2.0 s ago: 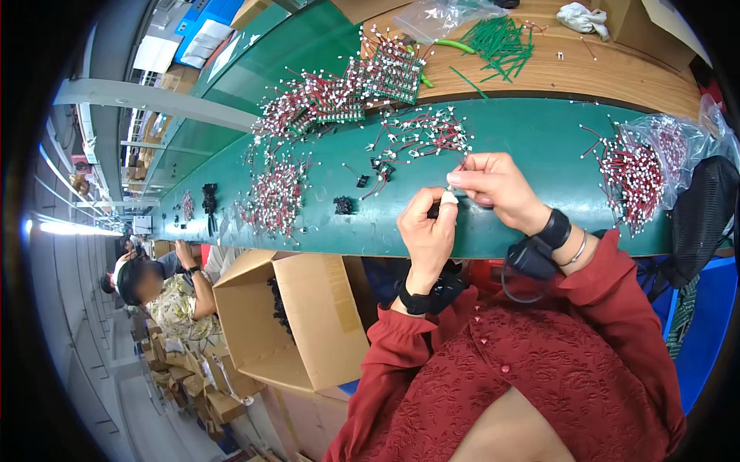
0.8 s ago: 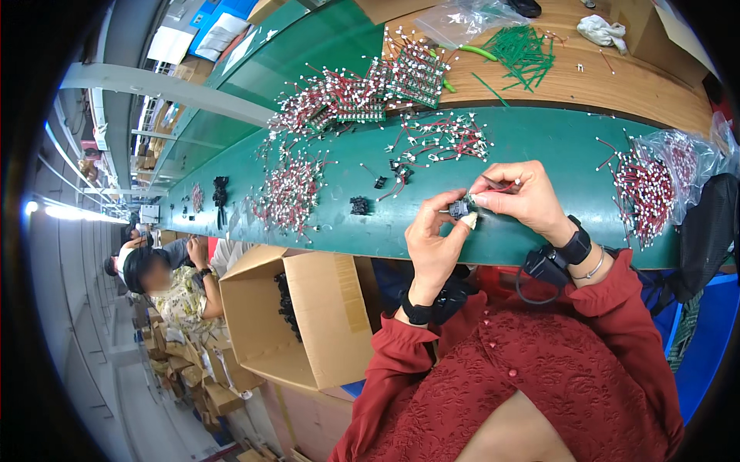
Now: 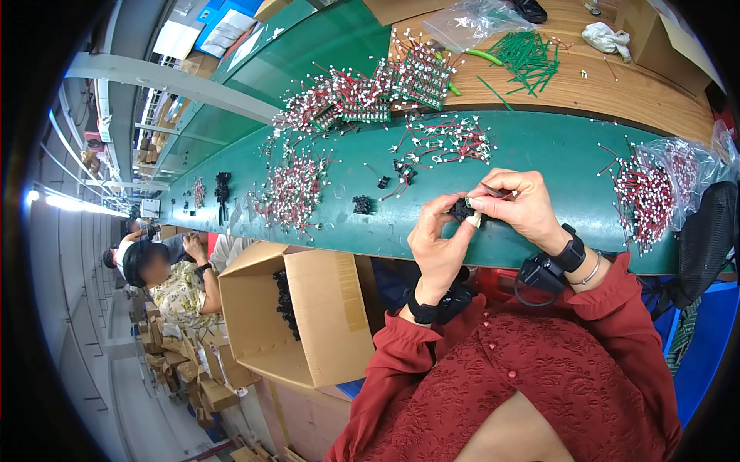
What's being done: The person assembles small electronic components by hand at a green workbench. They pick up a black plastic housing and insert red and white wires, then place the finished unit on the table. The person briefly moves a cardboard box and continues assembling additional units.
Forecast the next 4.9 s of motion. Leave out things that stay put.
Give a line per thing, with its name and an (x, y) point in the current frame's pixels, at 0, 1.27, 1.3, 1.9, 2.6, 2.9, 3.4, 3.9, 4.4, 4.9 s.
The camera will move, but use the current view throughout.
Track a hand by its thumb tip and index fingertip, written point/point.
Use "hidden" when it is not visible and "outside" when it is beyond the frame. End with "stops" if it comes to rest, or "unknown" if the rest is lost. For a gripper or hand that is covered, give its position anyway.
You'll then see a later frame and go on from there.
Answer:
black plastic housing: (461, 210) (477, 185) (475, 186) (450, 200) (449, 210) (452, 212) (456, 217) (456, 214) (433, 208) (414, 187)
small circuit board with red wire: (474, 201) (483, 188) (481, 189) (458, 206) (461, 217) (462, 220) (465, 224) (460, 216) (435, 210) hidden
thin metal tool: (497, 192) (508, 160) (508, 161) (484, 205) (462, 204) (463, 207) (466, 211) (463, 209) (469, 194) (466, 199)
left hand: (472, 217)/(454, 195) (470, 215)/(455, 177) (466, 213)/(456, 180) (443, 202)/(446, 192) (444, 215)/(446, 201) (447, 216)/(448, 204) (450, 219)/(451, 210) (451, 216)/(449, 209) (419, 209)/(425, 200) (397, 216)/(361, 191)
right hand: (477, 203)/(472, 196) (492, 177)/(484, 181) (489, 182)/(482, 183) (483, 215)/(471, 198) (479, 206)/(469, 196) (479, 209)/(468, 200) (477, 216)/(467, 206) (475, 215)/(466, 204) (481, 199)/(474, 189) (477, 204)/(472, 195)

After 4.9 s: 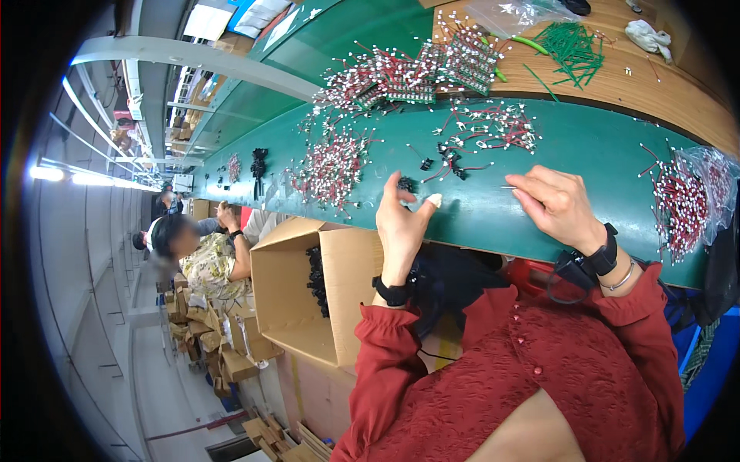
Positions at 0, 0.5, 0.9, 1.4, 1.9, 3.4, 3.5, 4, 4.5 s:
black plastic housing: (460, 172) (460, 172) (464, 169) (445, 183) (325, 112) (56, 170) (96, 124) (341, 33) hidden
thin metal tool: (509, 187) (508, 190) (507, 195) (506, 197) (504, 204) hidden hidden hidden hidden
black housing with red wire: (427, 164) (431, 172) (435, 180) (440, 188) (325, 123) hidden hidden (341, 39) (345, 57)
bunch of black housings with red wires: (449, 156) (449, 156) (463, 168) (446, 181) (325, 111) hidden (127, 57) (340, 39) (371, 53)
left hand: (438, 200)/(402, 171) (473, 176)/(436, 147) (470, 178)/(449, 163) (454, 189)/(447, 174) (328, 95)/(337, 98) (56, 173)/(61, 151) (127, 84)/(137, 67) (341, 23)/(344, 31) (327, 32)/(324, 41)
right hand: (520, 193)/(515, 184) (518, 196)/(514, 187) (516, 201)/(510, 193) (517, 203)/(513, 195) (516, 207)/(510, 199) (548, 176)/(535, 173) (555, 173)/(540, 170) (550, 186)/(536, 182) (554, 179)/(542, 174)

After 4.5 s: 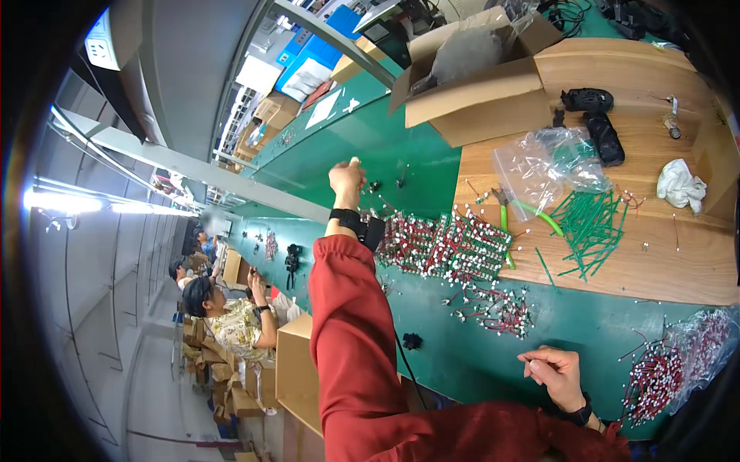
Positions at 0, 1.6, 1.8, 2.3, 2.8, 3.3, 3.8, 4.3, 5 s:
open cardboard box of black parts: (303, 370) (303, 370) (332, 434) (334, 411) (339, 397) (334, 389) stops
left hand: (357, 158)/(356, 164) (398, 443)/(387, 440) (346, 430)/(329, 427) (357, 412)/(340, 408) (351, 429)/(335, 421) (451, 394)/(452, 392) (485, 362)/(488, 362) (489, 358)/(491, 359) (494, 346)/(496, 348)
right hand: (533, 364)/(524, 357) (535, 340)/(528, 330) (512, 356)/(506, 345) (504, 363)/(501, 356) (504, 379)/(501, 372) (519, 388)/(515, 381) (564, 373)/(572, 368) (576, 368)/(578, 371) (548, 377)/(554, 374)

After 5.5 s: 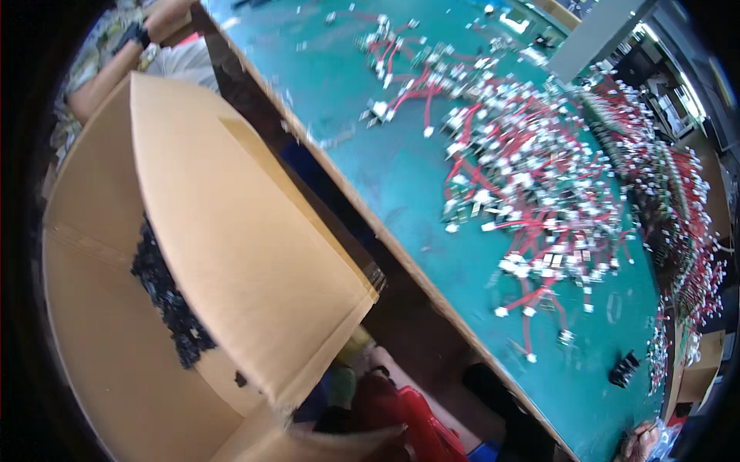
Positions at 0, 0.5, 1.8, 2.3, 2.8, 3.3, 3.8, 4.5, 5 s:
thin metal tool: hidden hidden hidden hidden (622, 427) (621, 430) (614, 434) (625, 422) (637, 404)
black plastic housing: hidden hidden hidden hidden hidden hidden hidden outside (630, 435)
left hand: (389, 336)/(387, 336) (439, 391)/(437, 385) (642, 66)/(641, 39) outside outside outside outside outside (630, 448)/(642, 405)
right hand: (646, 434)/(640, 425) (618, 431)/(608, 431) (623, 433)/(616, 440) (627, 431)/(618, 440) (621, 435)/(610, 444) (621, 440)/(608, 450) (612, 445)/(601, 453) (622, 436)/(610, 439) (646, 376)/(658, 355)

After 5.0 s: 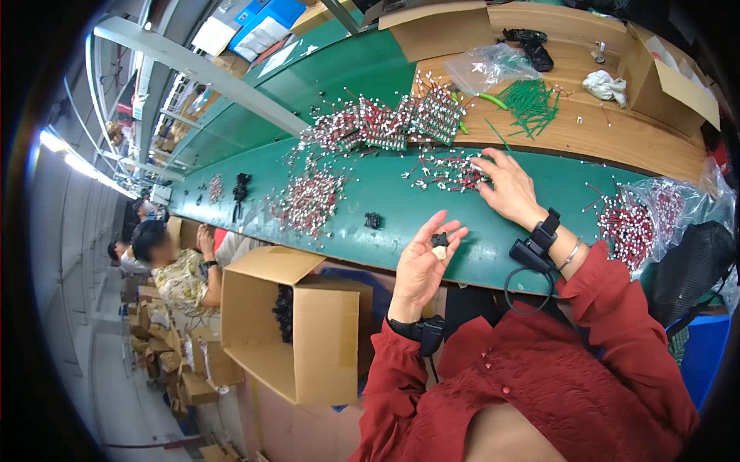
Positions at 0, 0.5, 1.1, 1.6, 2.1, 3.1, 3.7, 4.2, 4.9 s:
thin metal tool: (484, 208) (514, 186) (496, 186) hidden hidden hidden hidden hidden hidden
black plastic housing: (439, 240) (463, 221) (485, 210) (474, 211) (468, 219) hidden hidden hidden (459, 234)
small circuit board with red wire: hidden (502, 194) (486, 193) (484, 194) (479, 209) (475, 207) (471, 214) (470, 213) (473, 227)
left hand: (445, 249)/(444, 215) (470, 224)/(470, 210) (485, 214)/(487, 197) (469, 213)/(470, 202) (461, 212)/(465, 207) (349, 456)/(349, 441) outside (360, 387)/(366, 366) (460, 242)/(455, 219)
right hand: (483, 183)/(478, 163) (506, 198)/(502, 190) (493, 194)/(493, 188) (490, 193)/(489, 190) (484, 206)/(477, 203) (481, 217)/(479, 216) (474, 221)/(473, 220) (472, 221)/(474, 221) (478, 222)/(476, 221)

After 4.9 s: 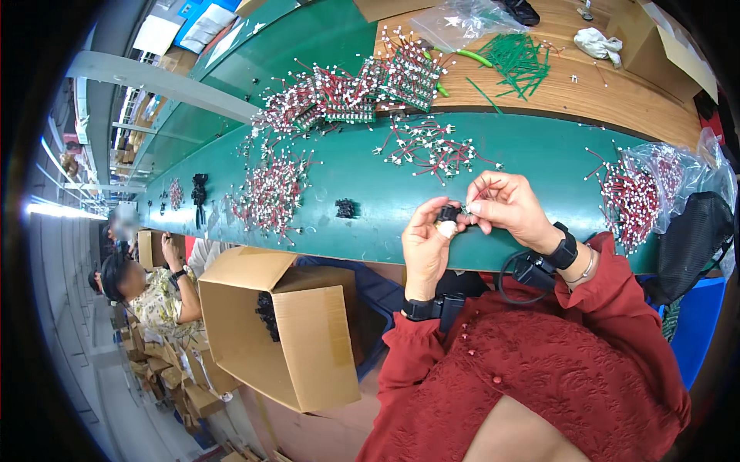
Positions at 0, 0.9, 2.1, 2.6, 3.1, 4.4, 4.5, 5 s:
thin metal tool: hidden hidden hidden (464, 184) (476, 200) hidden hidden hidden
small circuit board with red wire: (468, 208) (463, 210) (461, 208) (459, 209) (454, 212) (458, 215) stops
left hand: (451, 224)/(443, 198) (461, 225)/(442, 207) (458, 225)/(443, 208) (442, 220)/(436, 198) (447, 223)/(436, 203) (448, 236)/(434, 212) stops
right hand: (474, 202)/(470, 200) (467, 210)/(464, 203) (462, 211)/(463, 207) (461, 198)/(456, 203) (458, 210)/(456, 209) (459, 222)/(462, 220) stops

